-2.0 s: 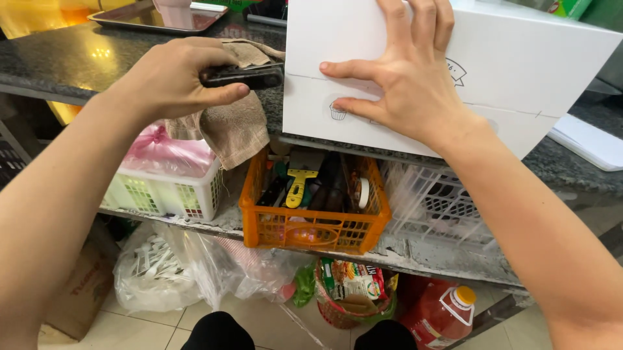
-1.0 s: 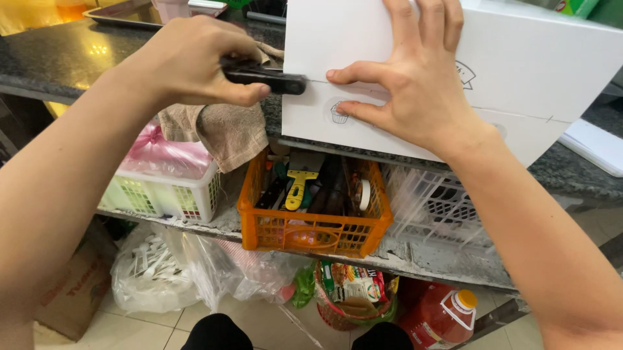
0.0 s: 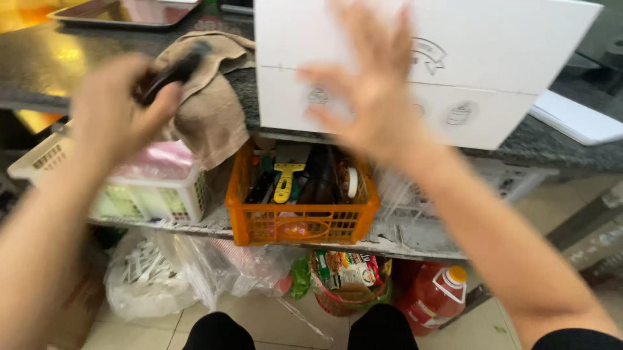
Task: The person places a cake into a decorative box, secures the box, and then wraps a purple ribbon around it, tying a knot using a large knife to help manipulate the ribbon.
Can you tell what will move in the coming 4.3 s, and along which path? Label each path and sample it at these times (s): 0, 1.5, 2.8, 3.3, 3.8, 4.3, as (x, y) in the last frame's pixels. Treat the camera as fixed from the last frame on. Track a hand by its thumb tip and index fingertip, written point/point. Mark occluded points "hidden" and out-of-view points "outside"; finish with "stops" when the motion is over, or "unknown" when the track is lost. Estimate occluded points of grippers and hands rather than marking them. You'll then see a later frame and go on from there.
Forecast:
teal and white cake box: (409, 70) (386, 77) (388, 126) (366, 145) (366, 145) hidden
black stapler: (173, 74) (578, 128) (578, 128) (578, 128) hidden hidden
beige towel: (206, 97) (206, 97) (52, 98) (27, 135) (27, 135) hidden
left hand: (188, 110)/(172, 97) (291, 89)/(280, 67) outside (24, 151)/(38, 134) outside unknown
right hand: (307, 120)/(303, 89) (500, 103)/(524, 86) (454, 157)/(475, 157) (355, 273)/(389, 280) outside unknown

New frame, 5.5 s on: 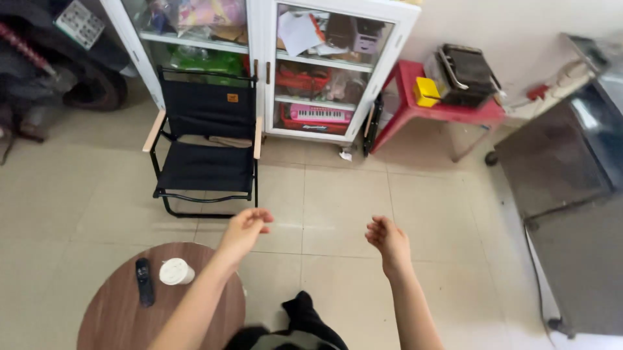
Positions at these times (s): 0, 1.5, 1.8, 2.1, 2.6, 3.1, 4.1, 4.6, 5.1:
black folding chair: (206, 146) (214, 115) (191, 97) (121, 83) (20, 81) outside outside stops
white-framed glass cabinet door: (329, 70) (329, 70) (329, 70) (329, 70) hidden hidden (340, 27) (334, 16) (352, 87)
left hand: (262, 219)/(269, 214) (193, 123)/(196, 122) (190, 154)/(191, 154) (151, 135)/(154, 134) (110, 188)/(113, 188) (133, 123)/(136, 122) (210, 74)/(217, 76) (223, 48)/(228, 50) outside
right hand: (384, 220)/(373, 222) (245, 81)/(250, 75) (232, 72)/(240, 78) (164, 84)/(173, 89) (92, 79)/(102, 84) (135, 94)/(134, 95) (280, 70)/(286, 69) (269, 104)/(278, 93) (308, 153)/(307, 162)

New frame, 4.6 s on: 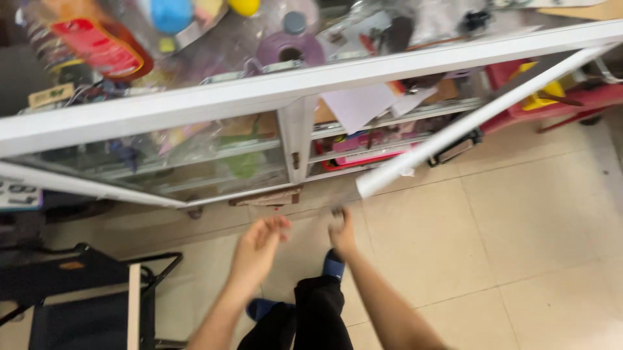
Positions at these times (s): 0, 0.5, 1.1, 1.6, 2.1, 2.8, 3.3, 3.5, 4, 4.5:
white-framed glass cabinet door: (467, 131) (471, 198) (494, 177) (494, 177) (494, 177) (494, 177) hidden hidden hidden hidden
purple ribbon roll: (290, 53) (290, 53) (281, 59) (352, 138) outside outside hidden outside hidden hidden
left hand: (276, 228)/(284, 225) (260, 105)/(257, 71) (247, 113)/(244, 81) (237, 117)/(236, 84) (335, 253)/(340, 219) outside unknown
right hand: (331, 226)/(341, 205) (395, 269)/(393, 278) (315, 75)/(300, 73) (364, 153)/(365, 151) outside outside unknown

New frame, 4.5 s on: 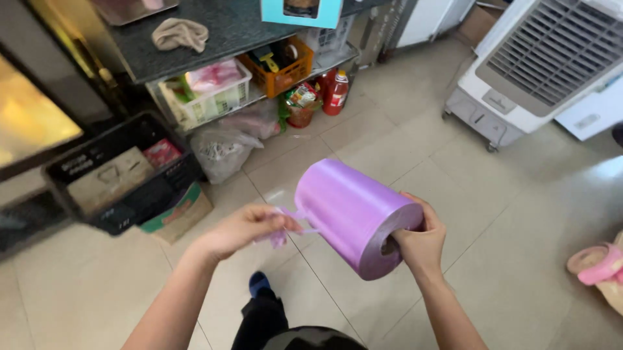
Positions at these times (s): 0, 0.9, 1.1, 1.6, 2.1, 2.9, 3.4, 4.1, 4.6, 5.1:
purple ribbon roll: (358, 219) (425, 130) (431, 114) (380, 114) (350, 122) (341, 120) stops
purple ribbon strand: (290, 226) (314, 205) (325, 161) (323, 142) (308, 141) (332, 152) (248, 139) (287, 132) (298, 124) (260, 136)
left hand: (287, 230)/(295, 238) (294, 153)/(286, 159) (325, 78)/(330, 92) (339, 60)/(344, 68) (338, 69)/(340, 74) (351, 61)/(352, 63) (206, 62)/(218, 63) (298, 46)/(298, 49) (266, 63)/(264, 66) (244, 86)/(241, 84)
right hand: (400, 229)/(406, 199) (454, 133)/(459, 126) (455, 111)/(461, 112) (388, 103)/(402, 111) (355, 112)/(373, 115) (362, 98)/(366, 100) (357, 77)/(355, 80) (299, 52)/(300, 59) (338, 52)/(337, 57) (337, 68)/(337, 72)

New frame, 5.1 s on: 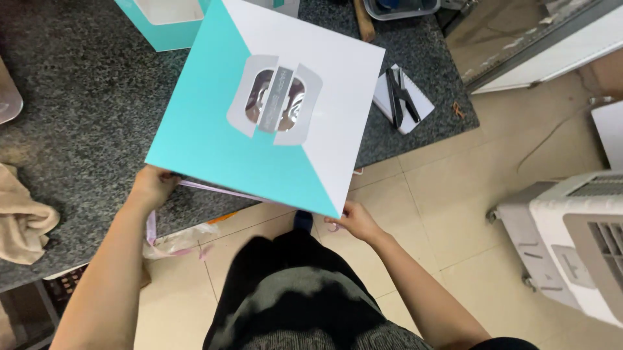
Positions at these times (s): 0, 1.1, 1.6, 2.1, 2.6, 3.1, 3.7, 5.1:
teal and white cake box: (268, 107) (237, 16) (275, 36) (306, 37) (315, 30) (297, 48) stops
purple ribbon strand: (219, 190) (364, 81) (405, 88) (231, 143) (212, 114) (190, 80) (153, 60) outside
left hand: (178, 180)/(175, 174) (248, 156)/(248, 161) (243, 150)/(237, 153) (246, 114)/(235, 88) (233, 70)/(219, 57) (168, 90)/(157, 104) (42, 56)/(61, 84) outside
right hand: (329, 217)/(329, 214) (331, 21)/(337, 23) (367, 56)/(368, 57) (351, 44)/(347, 48) (354, 42)/(355, 42) (391, 37)/(392, 49) outside outside

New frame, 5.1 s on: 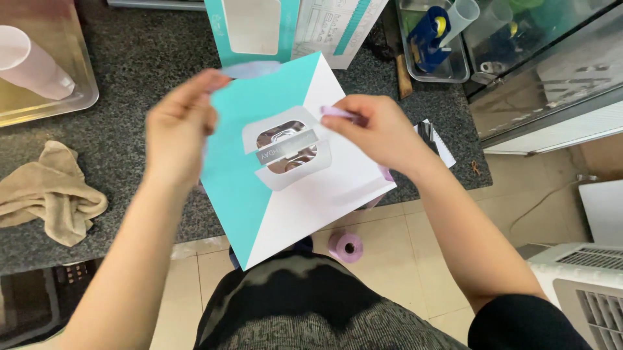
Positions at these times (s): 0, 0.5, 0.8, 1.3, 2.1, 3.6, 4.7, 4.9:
purple ribbon strand: (253, 70) (170, 164) (327, 134) (325, 123) (309, 134) (292, 151) (291, 140) (297, 147)
left hand: (207, 95)/(214, 73) (36, 81)/(37, 63) (311, 122)/(325, 74) (314, 129)/(320, 126) (302, 113)/(303, 114) (274, 119)/(286, 134) (276, 122)/(287, 111) (262, 118)/(268, 114)
right hand: (324, 130)/(325, 125) (385, 82)/(375, 96) (318, 142)/(326, 138) (321, 134)/(328, 124) (297, 162)/(298, 162) (324, 189)/(319, 184) (320, 178)/(323, 163) (335, 185)/(331, 179)

